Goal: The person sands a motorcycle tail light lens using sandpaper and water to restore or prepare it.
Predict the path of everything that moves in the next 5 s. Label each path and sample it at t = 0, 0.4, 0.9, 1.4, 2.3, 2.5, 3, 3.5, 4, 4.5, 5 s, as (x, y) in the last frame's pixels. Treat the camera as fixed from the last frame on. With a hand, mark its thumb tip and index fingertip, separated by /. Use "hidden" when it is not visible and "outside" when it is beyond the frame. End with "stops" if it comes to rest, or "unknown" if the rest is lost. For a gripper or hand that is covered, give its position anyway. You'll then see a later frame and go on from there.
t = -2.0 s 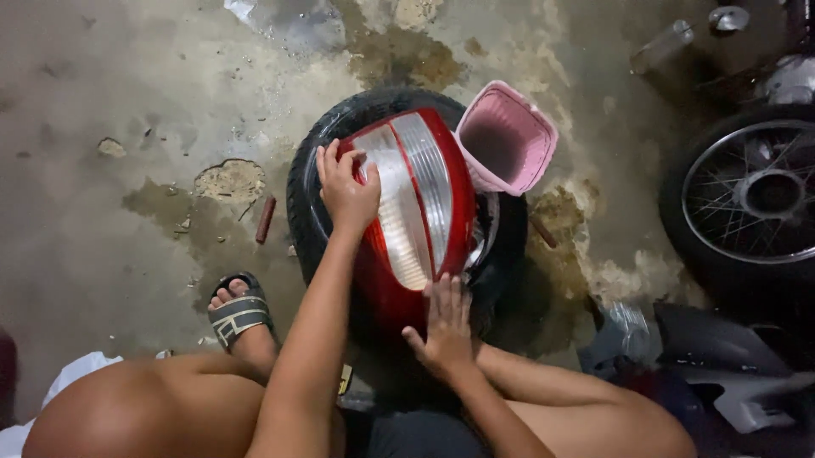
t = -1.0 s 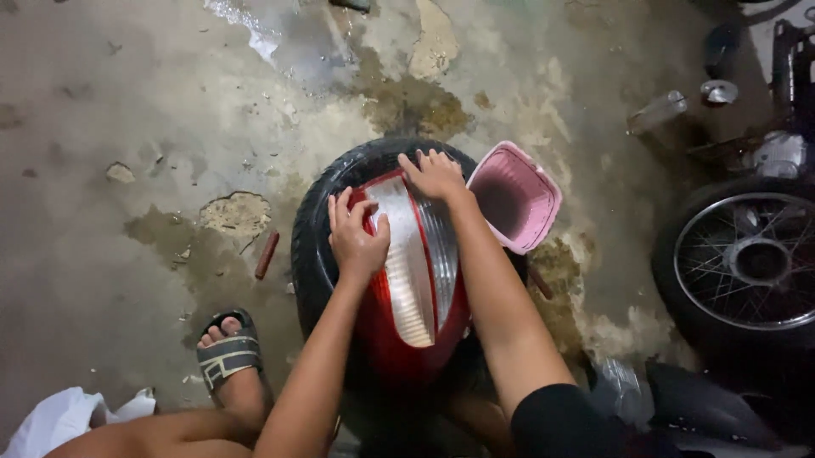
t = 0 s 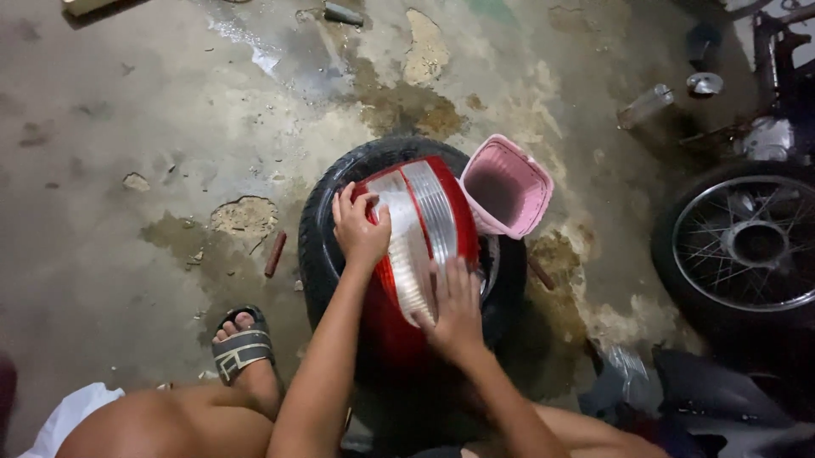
small piece of sandpaper: (451, 275) (424, 178) (438, 200) (463, 297) (429, 169) (445, 196) (453, 297) (437, 192) (431, 173) (457, 291) (446, 210)
right hand: (409, 312)/(435, 263) (400, 191)/(412, 164) (412, 206)/(429, 185) (422, 337)/(447, 289) (402, 168)/(421, 156) (420, 204)/(438, 181) (414, 339)/(439, 289) (410, 205)/(427, 182) (403, 176)/(422, 163) (417, 327)/(446, 283) (416, 230)/(432, 199)

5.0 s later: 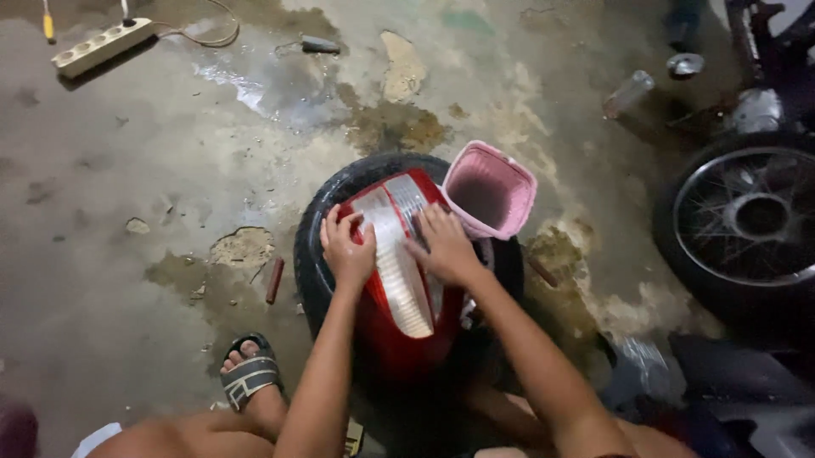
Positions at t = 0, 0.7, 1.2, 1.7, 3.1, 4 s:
small piece of sandpaper: (432, 223) (418, 188) (460, 318) (429, 199) (418, 208) (437, 223)
right hand: (404, 246)/(418, 212) (392, 191)/(411, 175) (426, 361)/(450, 314) (402, 219)/(418, 188) (389, 238)/(406, 201) (407, 238)/(431, 214)

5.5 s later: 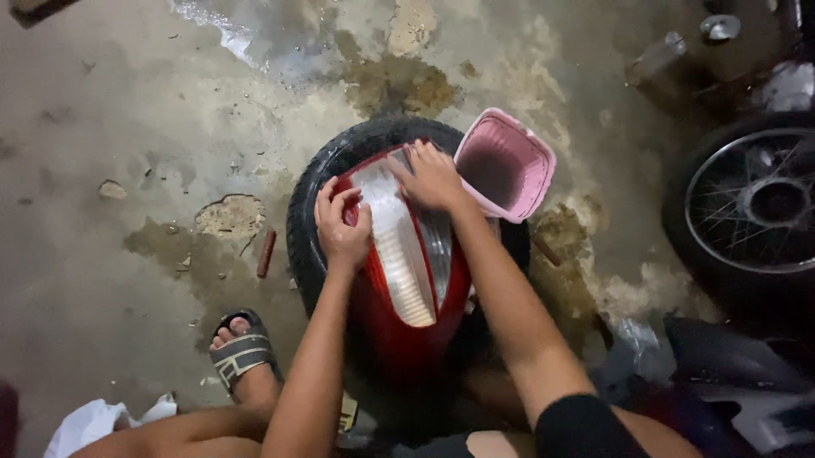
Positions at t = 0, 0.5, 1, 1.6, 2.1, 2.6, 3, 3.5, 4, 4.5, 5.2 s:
small piece of sandpaper: (418, 159) (447, 310) (429, 173) (443, 224) (427, 290) (386, 181) (404, 233) (431, 305) (430, 294) (390, 189) (417, 265)
left hand: (366, 204)/(359, 191) (369, 204)/(362, 191) (377, 207)/(349, 179) (372, 205)/(357, 183) (365, 204)/(351, 179) stops
right hand: (378, 169)/(402, 146) (406, 352)/(431, 305) (401, 187)/(422, 161) (416, 252)/(430, 210) (393, 342)/(411, 285) (360, 208)/(374, 175) (372, 279)/(387, 229) (397, 355)/(413, 302) (399, 340)/(411, 290) (359, 216)/(376, 180) (380, 306)/(400, 257)

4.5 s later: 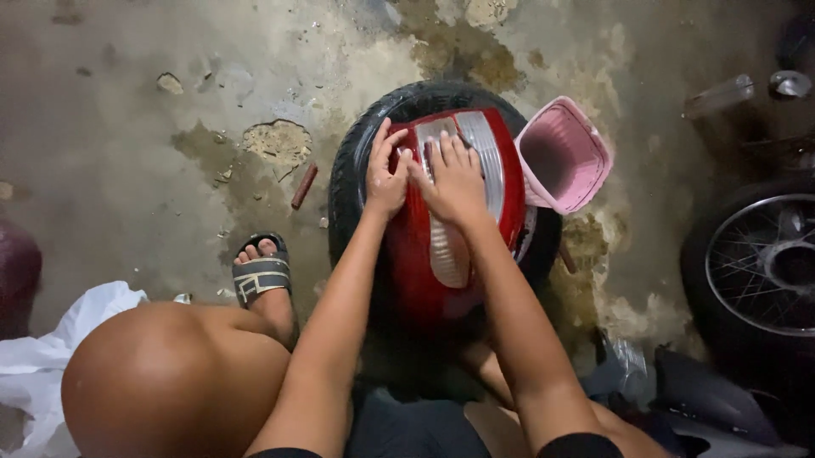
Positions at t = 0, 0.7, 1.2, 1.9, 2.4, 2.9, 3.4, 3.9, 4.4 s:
small piece of sandpaper: (446, 151) (455, 230) (452, 249) (452, 173) (455, 182) (454, 251) (456, 197) (454, 160) (453, 244)
right hand: (410, 168)/(432, 140) (407, 261)/(440, 218) (408, 282)/(438, 239) (409, 190)/(437, 162) (411, 206)/(439, 172) (408, 286)/(439, 240) (411, 223)/(439, 183) (411, 175)/(438, 150) (406, 280)/(437, 235)

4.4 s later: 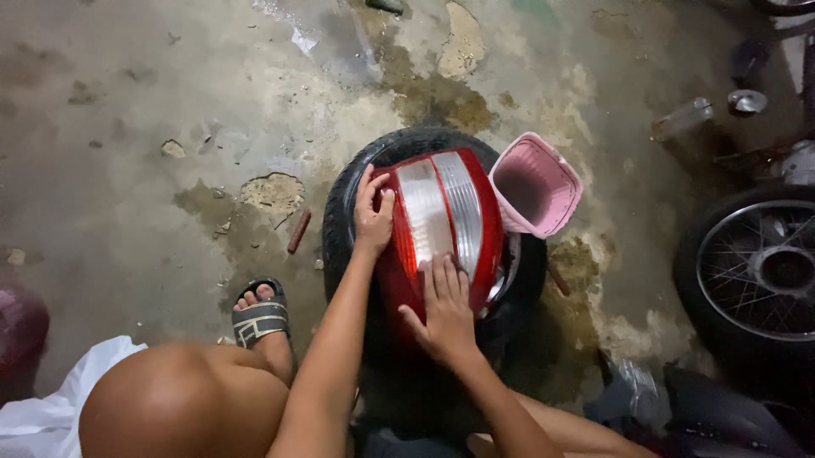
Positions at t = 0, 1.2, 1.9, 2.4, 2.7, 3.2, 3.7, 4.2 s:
small piece of sandpaper: (441, 268) (439, 247) (437, 230) (424, 179) (431, 212) (440, 280) (419, 183) (437, 274)
right hand: (400, 308)/(424, 261) (397, 281)/(423, 238) (400, 261)/(420, 220) (386, 195)/(407, 171) (393, 240)/(414, 207) (399, 323)/(421, 274) (385, 200)/(401, 177) (400, 319)/(419, 270)

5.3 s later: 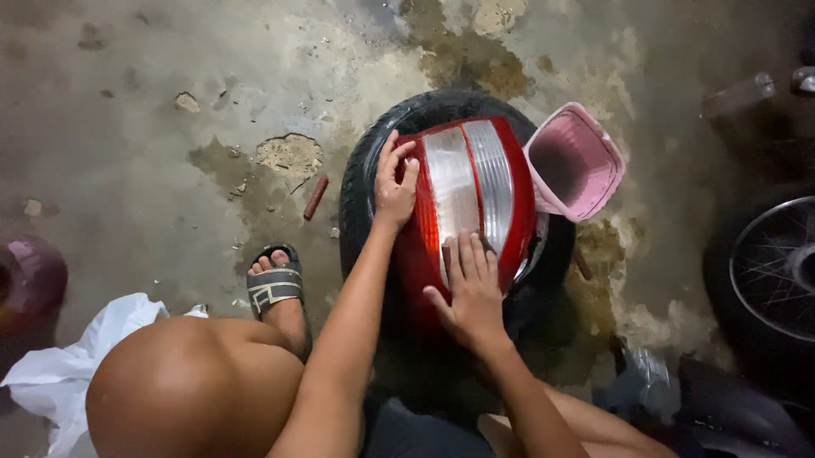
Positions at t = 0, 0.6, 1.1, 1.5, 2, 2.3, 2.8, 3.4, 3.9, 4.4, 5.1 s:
small piece of sandpaper: (466, 247) (453, 148) (469, 268) (465, 216) (465, 212) (463, 281) (454, 167) (463, 257) (459, 203) (466, 248) (470, 276)
right hand: (423, 289)/(449, 240) (413, 165)/(439, 137) (417, 310)/(452, 260) (417, 247)/(449, 202) (415, 249)/(447, 204) (412, 325)/(445, 275) (409, 194)/(435, 161) (416, 294)/(444, 245) (408, 234)/(439, 192) (419, 283)/(445, 236) (415, 315)/(453, 268)

